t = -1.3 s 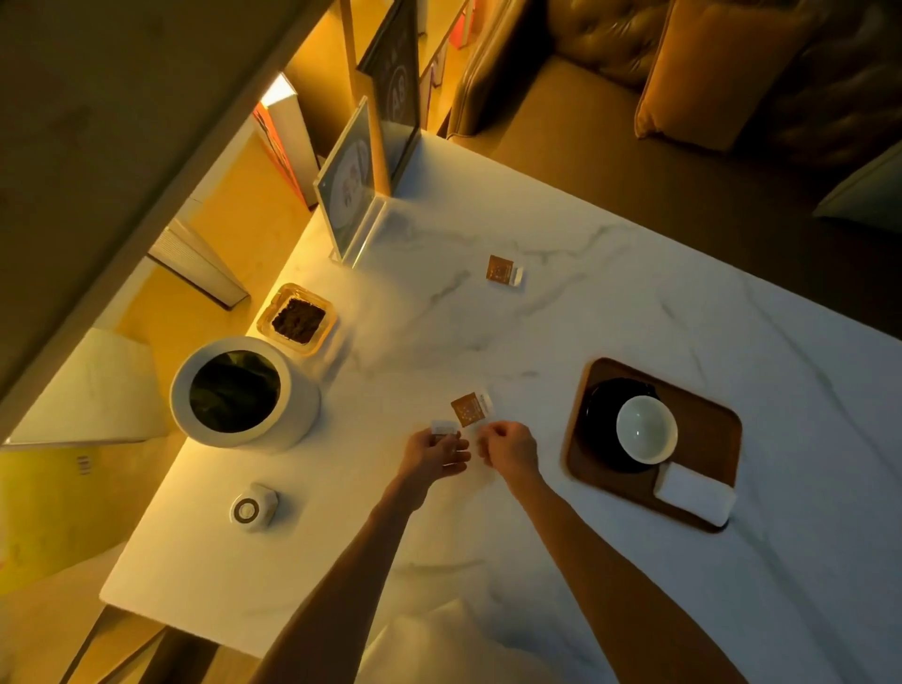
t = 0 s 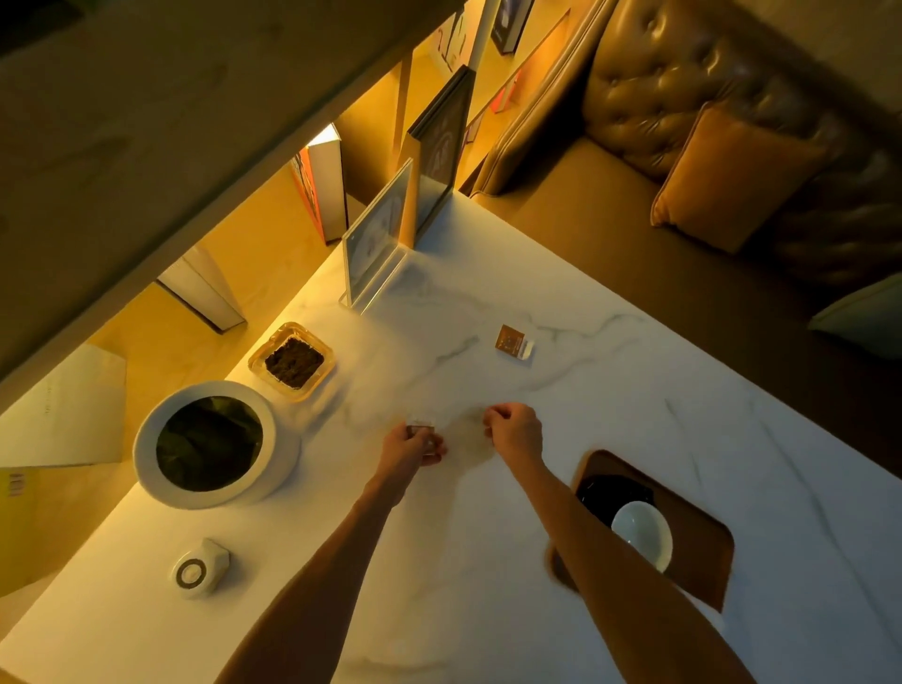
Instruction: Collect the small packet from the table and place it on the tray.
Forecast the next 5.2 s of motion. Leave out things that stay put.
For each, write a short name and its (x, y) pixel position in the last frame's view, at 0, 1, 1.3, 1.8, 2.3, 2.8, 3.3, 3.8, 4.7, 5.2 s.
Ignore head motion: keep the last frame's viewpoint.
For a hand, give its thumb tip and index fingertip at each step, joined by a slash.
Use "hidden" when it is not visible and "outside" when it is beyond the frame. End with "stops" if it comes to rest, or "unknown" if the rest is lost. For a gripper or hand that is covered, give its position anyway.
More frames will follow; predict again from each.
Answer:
small brown and white packet: (514, 343) (514, 343) (494, 339) (486, 460) (484, 648) outside outside (492, 581) outside outside
small brown and white packet: (420, 433) (421, 438) (422, 438) (414, 453) hidden hidden hidden hidden hidden hidden
left hand: (429, 435)/(439, 437) (427, 436)/(435, 434) (428, 437)/(437, 434) (419, 454)/(428, 451) (460, 542)/(468, 541) (451, 657)/(470, 646) (435, 613)/(453, 608) (458, 551)/(459, 553) (493, 630)/(490, 602) outside/(566, 678)
right hand: (490, 413)/(488, 415) (509, 382)/(514, 384) (489, 349)/(501, 333) (482, 457)/(494, 449) (473, 578)/(484, 572) outside/(458, 679) (480, 633)/(483, 611) (484, 565)/(479, 555) (519, 642)/(520, 620) outside

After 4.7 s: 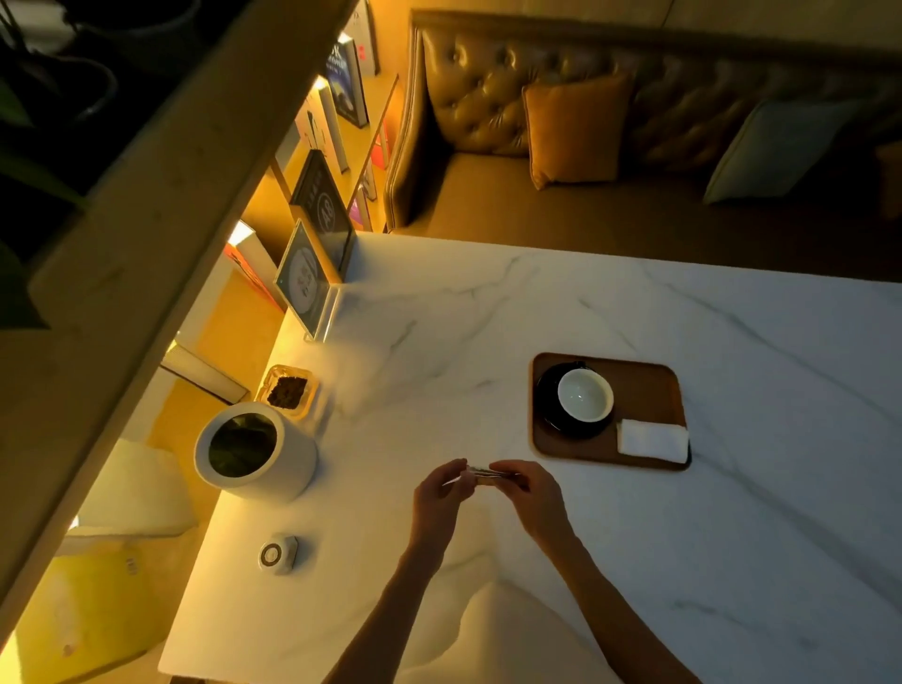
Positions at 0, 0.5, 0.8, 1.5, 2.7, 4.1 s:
small brown and white packet: (485, 474) (544, 502) (585, 508) (684, 417) (654, 392) (659, 391)
left hand: (471, 475)/(467, 464) (522, 513)/(522, 474) (551, 515)/(565, 491) (662, 412)/(664, 414) (647, 400)/(654, 392) (662, 401)/(661, 385)
right hand: (496, 478)/(495, 468) (557, 507)/(551, 494) (604, 507)/(592, 489) (703, 418)/(696, 408) (673, 404)/(668, 383) (660, 408)/(673, 372)

